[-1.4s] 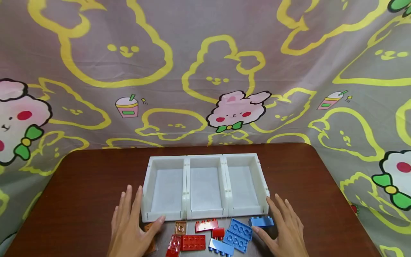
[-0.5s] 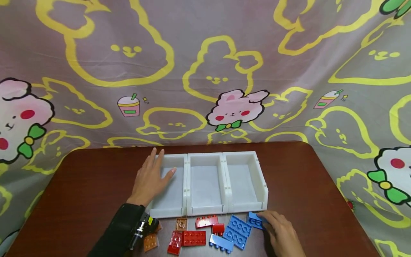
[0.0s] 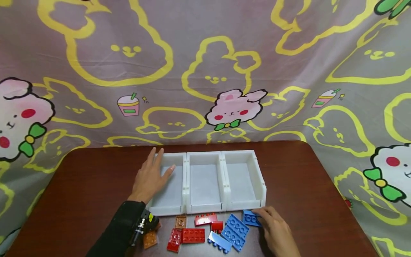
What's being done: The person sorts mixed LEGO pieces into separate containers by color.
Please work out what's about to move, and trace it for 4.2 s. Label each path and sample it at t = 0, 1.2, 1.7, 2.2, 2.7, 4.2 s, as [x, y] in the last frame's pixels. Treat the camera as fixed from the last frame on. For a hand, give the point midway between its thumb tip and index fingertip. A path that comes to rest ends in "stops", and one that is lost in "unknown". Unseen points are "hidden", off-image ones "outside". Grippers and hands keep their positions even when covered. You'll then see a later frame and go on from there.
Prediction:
blue LEGO brick: [237, 226] [236, 224] [243, 231] [252, 229] [254, 226] [255, 227]
blue LEGO brick: [233, 238] [233, 238] [233, 238] [233, 238] [233, 238] [258, 240]
right hand: [253, 215] [236, 233] [243, 244] [255, 240] [256, 236] [259, 250]

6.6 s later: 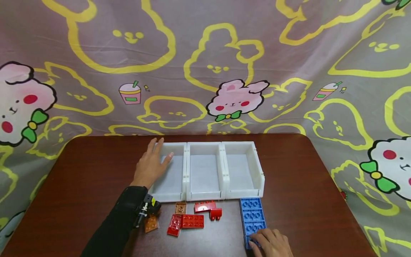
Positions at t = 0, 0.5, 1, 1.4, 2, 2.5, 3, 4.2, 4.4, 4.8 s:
long red LEGO brick: [205, 206] [205, 206] [205, 206] [203, 206] [207, 211] [215, 209] stops
short red LEGO brick: [216, 213] [213, 223] [208, 239] [210, 240] [210, 240] [210, 240] [210, 240] [222, 231] [223, 230] [232, 219]
right hand: [245, 243] [207, 225] [198, 240] [201, 218] [208, 218] [210, 222] [211, 222] [216, 242] [215, 246] [228, 235]

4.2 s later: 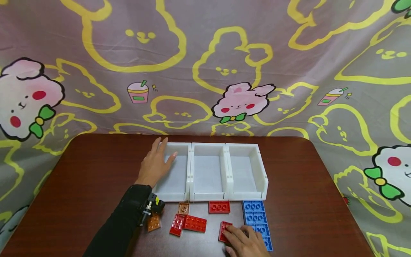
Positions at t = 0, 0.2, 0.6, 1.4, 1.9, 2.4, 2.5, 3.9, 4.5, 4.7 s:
short red LEGO brick: [225, 231] [226, 231] [235, 220] [233, 208] stops
long red LEGO brick: [195, 223] [195, 223] [195, 223] [195, 223] [191, 223] [204, 223] [208, 228] [218, 219] stops
right hand: [219, 243] [218, 247] [231, 236] [231, 217] [187, 225] [196, 227] [202, 233] [225, 215] stops

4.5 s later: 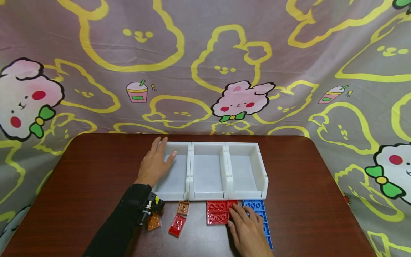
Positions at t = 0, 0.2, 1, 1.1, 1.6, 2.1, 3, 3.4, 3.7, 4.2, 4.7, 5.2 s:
short red LEGO brick: [177, 226] [177, 226] [183, 230] [189, 235] [231, 238] [237, 230] [234, 226] stops
orange square LEGO brick: [153, 222] [153, 222] [153, 222] [153, 222] [153, 222] [153, 222] [153, 222] [153, 222] [153, 222] [153, 222] [152, 223] [151, 238]
right hand: [225, 216] [223, 215] [174, 243] [180, 246] [222, 247] [228, 249] [232, 237] [198, 230] [176, 229] [190, 218] [152, 227] [153, 238]

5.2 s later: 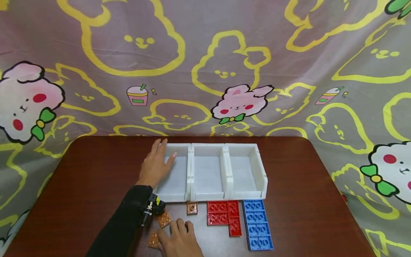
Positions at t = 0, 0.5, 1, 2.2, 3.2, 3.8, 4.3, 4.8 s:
orange square LEGO brick: [164, 219] [165, 217] [171, 227] [176, 222] [193, 222] stops
orange square LEGO brick: [154, 241] [156, 248] [157, 256] [157, 256] [157, 256] [157, 256] [157, 256] [169, 248]
right hand: [156, 240] [150, 236] [158, 241] [168, 233] [185, 233] [184, 226] [159, 248] outside

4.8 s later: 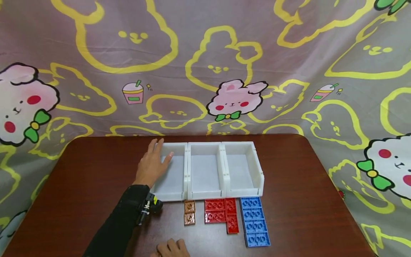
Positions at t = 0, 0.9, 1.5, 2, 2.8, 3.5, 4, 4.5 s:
orange square LEGO brick: [189, 207] [189, 207] [189, 207] [189, 207] [189, 207] [189, 207] [189, 206] [172, 183]
orange square LEGO brick: [166, 247] [186, 232] [189, 232] stops
right hand: outside [183, 237] [186, 236] [234, 161] [239, 150] stops

